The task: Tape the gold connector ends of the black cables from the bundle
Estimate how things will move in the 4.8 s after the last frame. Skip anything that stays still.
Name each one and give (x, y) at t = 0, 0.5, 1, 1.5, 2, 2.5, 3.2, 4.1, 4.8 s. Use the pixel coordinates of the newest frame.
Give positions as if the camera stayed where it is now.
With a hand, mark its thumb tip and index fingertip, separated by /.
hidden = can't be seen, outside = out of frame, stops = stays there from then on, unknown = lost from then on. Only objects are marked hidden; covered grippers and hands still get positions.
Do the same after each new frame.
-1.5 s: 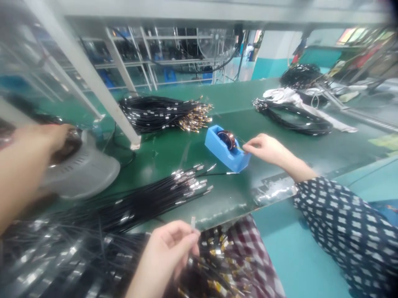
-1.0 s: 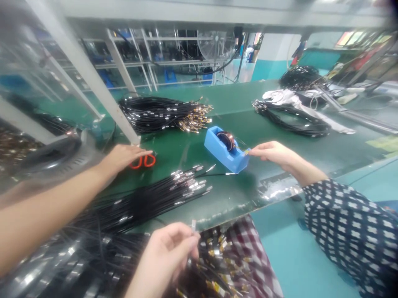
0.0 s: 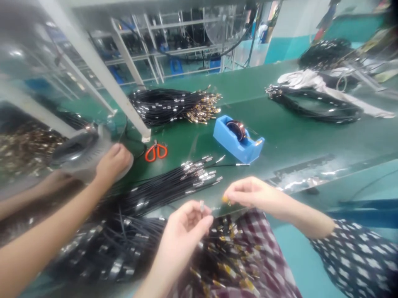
black cable with metal connector: (202, 207) (208, 212) (197, 206) (204, 210) (204, 212) (205, 210) (200, 207) (202, 217) (217, 258)
piece of amber tape: (225, 199) (216, 213) (208, 212) (207, 212) (205, 213) (206, 211) (201, 210) (202, 217) hidden
left hand: (214, 216)/(210, 216) (217, 217)/(214, 223) (211, 209)/(204, 217) (208, 215)/(204, 205) (209, 218)/(206, 206) (207, 213)/(207, 209) (207, 215)/(200, 221) (211, 223)/(202, 222) (216, 263)/(217, 262)
right hand: (226, 198)/(225, 204) (218, 212)/(218, 223) (210, 213)/(211, 215) (209, 212)/(212, 218) (207, 213)/(210, 219) (205, 214)/(210, 219) (212, 198)/(204, 203) (204, 211)/(207, 220) (213, 188)/(212, 191)

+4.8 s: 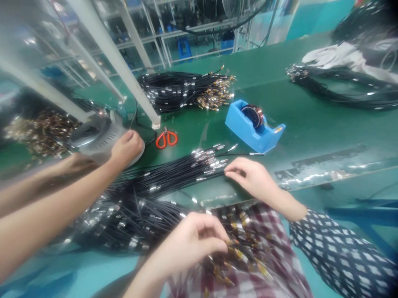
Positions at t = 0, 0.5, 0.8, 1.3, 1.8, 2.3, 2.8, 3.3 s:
red-handled scissors: (166, 138) (166, 138) (166, 138) (166, 138) (159, 139) (202, 135) (280, 222) (278, 224)
black cable with metal connector: (224, 173) (229, 190) (221, 194) (220, 199) (231, 223) (237, 226) (234, 225) (232, 229)
left hand: (228, 248)/(229, 247) (225, 195)/(229, 198) (220, 203)/(220, 193) (218, 207)/(216, 208) (216, 200)/(222, 199) (231, 228)/(239, 230) (226, 226)/(233, 234) (225, 231)/(232, 238)
right hand: (225, 176)/(224, 179) (231, 185)/(236, 184) (220, 191)/(225, 188) (219, 198)/(229, 193) (158, 140)/(162, 136) (205, 142)/(203, 148) (274, 230)/(282, 218) (268, 224)/(290, 215)

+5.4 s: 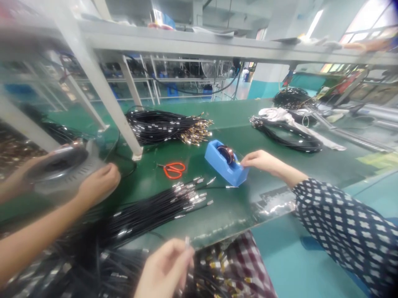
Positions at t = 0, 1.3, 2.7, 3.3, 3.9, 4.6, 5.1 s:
piece of amber tape: hidden (207, 231) (194, 244) (191, 243) (192, 244) (192, 242) (187, 243)
left hand: (193, 246)/(191, 263) (201, 248)/(198, 243) (192, 245)/(189, 235) (193, 250)/(191, 236) (193, 245)/(192, 244) (195, 248)/(186, 255) (193, 246)/(190, 258)
right hand: (241, 164)/(241, 167) (208, 229)/(208, 242) (198, 241)/(201, 252) (193, 243)/(196, 254) (192, 246)/(196, 256) (196, 239)/(193, 240) (189, 241)/(193, 249)

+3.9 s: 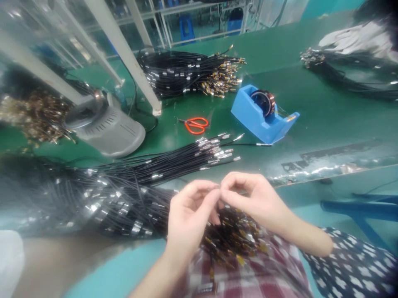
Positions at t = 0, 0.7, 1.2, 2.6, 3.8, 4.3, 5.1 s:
black cable with metal connector: hidden hidden hidden (243, 188) (224, 189) (221, 189) (219, 183)
piece of amber tape: hidden hidden hidden hidden (290, 117) (278, 137) (230, 187)
left hand: (221, 191)/(219, 191) (222, 194)/(213, 198) (220, 192)/(217, 202) (240, 193)/(245, 204) (231, 191)/(225, 217) (228, 188)/(229, 202) (231, 188)/(227, 198)
right hand: (220, 192)/(225, 201) (225, 187)/(220, 187) (216, 188)/(220, 195) (244, 180)/(247, 188) (291, 117)/(290, 123) (279, 138)/(281, 142) (237, 184)/(235, 197)

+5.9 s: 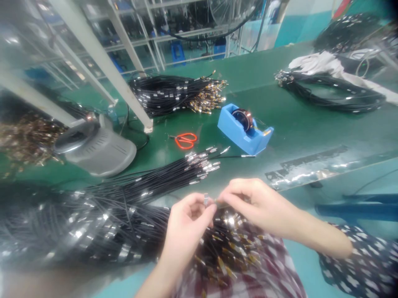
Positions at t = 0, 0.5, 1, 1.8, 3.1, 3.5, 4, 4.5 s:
black cable with metal connector: (207, 200) (210, 199) (199, 195) (205, 197) (201, 194) (203, 195) (201, 197) (201, 198)
piece of amber tape: (216, 201) (219, 201) (211, 200) (205, 199) (203, 198) (203, 197) (201, 199) (202, 201)
left hand: (218, 204)/(215, 207) (219, 205)/(218, 213) (214, 199)/(209, 205) (209, 205)/(206, 192) (208, 202)/(199, 207) (208, 202)/(203, 207) (204, 202)/(201, 214) (207, 206)/(202, 214)
right hand: (224, 196)/(221, 210) (224, 198)/(223, 212) (213, 200)/(215, 205) (206, 198)/(211, 206) (207, 198)/(206, 202) (206, 197)/(207, 203) (200, 201)/(204, 204) (198, 202)/(206, 206)

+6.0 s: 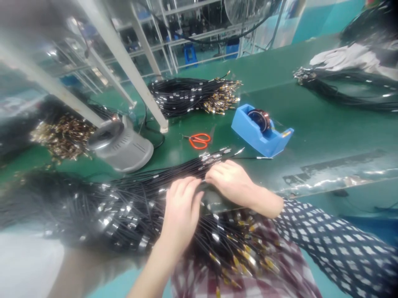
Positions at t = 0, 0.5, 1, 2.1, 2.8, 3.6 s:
black cable with metal connector: (204, 180) (245, 202) (238, 194) (230, 194) (232, 196) (230, 200)
piece of amber tape: hidden hidden hidden hidden (286, 133) (241, 198)
left hand: (200, 193)/(204, 184) (245, 207)/(251, 216) (230, 211)/(234, 199) (235, 201)/(232, 209) (233, 204)/(231, 212) (236, 204)/(234, 200)
right hand: (206, 179)/(210, 181) (247, 196)/(245, 194) (240, 185)/(240, 184) (280, 130)/(280, 132) (287, 134)/(287, 139) (243, 194)/(240, 205)

